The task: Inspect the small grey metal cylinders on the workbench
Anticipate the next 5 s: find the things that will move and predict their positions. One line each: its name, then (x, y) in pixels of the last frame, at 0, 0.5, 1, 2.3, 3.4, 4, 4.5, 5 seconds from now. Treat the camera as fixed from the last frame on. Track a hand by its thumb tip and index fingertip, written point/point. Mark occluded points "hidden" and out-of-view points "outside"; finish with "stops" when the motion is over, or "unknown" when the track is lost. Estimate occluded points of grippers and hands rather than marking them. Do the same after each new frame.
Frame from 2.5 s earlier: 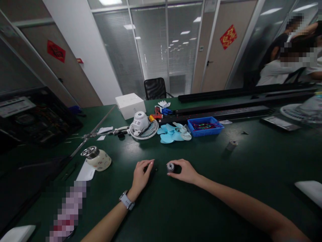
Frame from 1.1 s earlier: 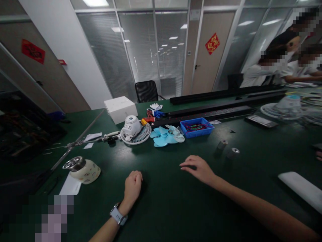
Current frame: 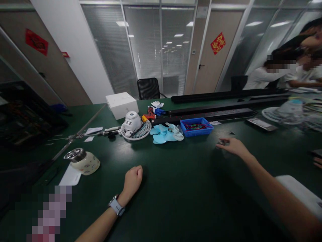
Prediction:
small grey metal cylinder: (232, 154) (232, 154) (232, 154) (232, 154) (232, 154) (232, 154) (232, 154) (220, 155)
small grey metal cylinder: (221, 143) (171, 164) (162, 167) (162, 168) (220, 144) stops
left hand: (141, 169)/(140, 177) (151, 171)/(154, 171) (162, 166)/(163, 166) (151, 173)/(149, 169) (138, 161)/(138, 170) stops
right hand: (219, 145)/(222, 140) (168, 170)/(165, 157) (159, 174)/(159, 165) (158, 174)/(157, 165) (160, 172)/(157, 162) (210, 137)/(207, 135) (223, 138)/(221, 137) (223, 141)/(222, 136)

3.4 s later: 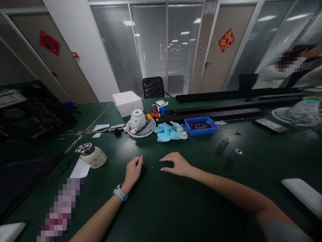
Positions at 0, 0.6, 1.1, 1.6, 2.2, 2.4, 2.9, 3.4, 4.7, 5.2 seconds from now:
small grey metal cylinder: (236, 155) (236, 155) (236, 155) (224, 154) (212, 154) (178, 159) (169, 161) (167, 161) (236, 152) (236, 152)
left hand: (143, 157)/(143, 166) (143, 157)/(144, 165) (142, 157)/(144, 164) (143, 158)/(144, 164) (144, 157)/(145, 164) (148, 159)/(149, 162) (166, 160)/(167, 157) (156, 167)/(157, 164) (144, 164)/(147, 170) (144, 164)/(147, 170)
right hand: (163, 169)/(161, 159) (215, 136)/(212, 134) (228, 138)/(226, 137) (228, 141)/(227, 136) (208, 158)/(209, 150) (177, 165)/(175, 155) (164, 168)/(163, 158) (164, 168)/(163, 157) (158, 174)/(153, 165) (158, 167)/(153, 168)

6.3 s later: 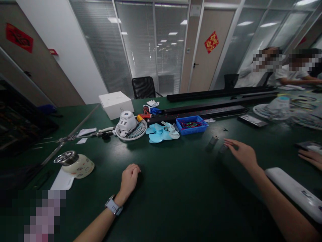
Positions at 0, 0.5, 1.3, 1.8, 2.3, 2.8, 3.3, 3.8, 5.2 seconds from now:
small grey metal cylinder: (213, 141) (213, 141) (206, 138) (159, 165) (161, 165) (162, 165) (161, 165) (161, 165) (213, 140)
tiny dark metal part: hidden hidden hidden hidden hidden hidden (155, 159) (151, 165) hidden
left hand: (137, 168)/(139, 174) (137, 168)/(140, 175) (137, 168)/(140, 175) (151, 168)/(153, 163) (159, 164)/(161, 159) (160, 162)/(161, 160) (153, 160)/(154, 159) (149, 167)/(151, 165) (142, 162)/(143, 168)
right hand: (227, 143)/(225, 140) (224, 148)/(231, 134) (201, 143)/(203, 139) (159, 171)/(156, 161) (160, 169)/(158, 167) (160, 170)/(158, 165) (159, 170)/(157, 162) (160, 170)/(157, 161) (150, 171)/(149, 167)

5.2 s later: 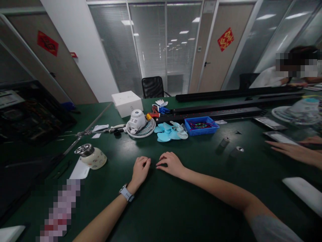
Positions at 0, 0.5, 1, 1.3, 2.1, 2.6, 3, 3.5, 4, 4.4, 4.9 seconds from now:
small grey metal cylinder: (237, 152) (237, 152) (237, 152) (237, 152) (228, 151) (166, 161) (167, 161) (167, 160) (221, 154) (231, 152) (231, 152)
left hand: (150, 159)/(151, 165) (151, 159)/(150, 167) (151, 159)/(150, 168) (151, 159)/(150, 168) (152, 160)/(150, 168) (161, 163)/(162, 157) (166, 159)/(167, 156) (154, 166)/(156, 162) (155, 166)/(155, 162) (152, 164)/(151, 159) (148, 161)/(148, 159)
right hand: (158, 168)/(157, 164) (219, 136)/(219, 135) (229, 137)/(230, 137) (229, 139)/(229, 138) (222, 155)/(224, 150) (166, 168)/(164, 160) (165, 168)/(164, 160) (164, 168)/(163, 159) (218, 156)/(218, 151) (207, 162)/(207, 151) (158, 168)/(154, 166)

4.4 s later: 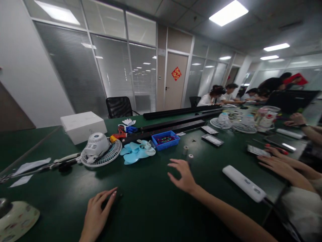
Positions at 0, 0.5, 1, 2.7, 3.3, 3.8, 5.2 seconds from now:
small grey metal cylinder: (185, 151) (185, 151) (185, 151) (185, 151) (186, 147) (148, 185) (143, 187)
right hand: (172, 174)/(170, 163) (125, 198)/(121, 197) (138, 189)/(133, 188) (193, 155)/(192, 148) (186, 151)/(183, 147) (146, 192)/(139, 181) (141, 197)/(139, 181)

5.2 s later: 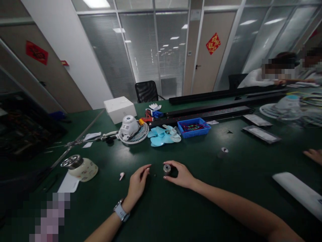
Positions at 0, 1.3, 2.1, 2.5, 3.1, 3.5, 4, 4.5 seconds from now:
small grey metal cylinder: (223, 153) (223, 153) (223, 153) (223, 151) (169, 170) (163, 172) (163, 173) (176, 166)
small grey metal cylinder: (167, 169) (233, 161) stops
left hand: (149, 169)/(151, 164) (147, 168)/(147, 167) (149, 168)/(147, 166) (149, 169)/(146, 165) (156, 174)/(155, 166) (163, 172)/(165, 169) (153, 170)/(154, 167) (153, 173)/(153, 165)
right hand: (165, 178)/(163, 163) (157, 178)/(156, 174) (236, 159)/(232, 157) (222, 152)/(224, 144) (165, 177)/(163, 166) (163, 182)/(159, 165) (160, 183)/(159, 168) (174, 172)/(173, 163)

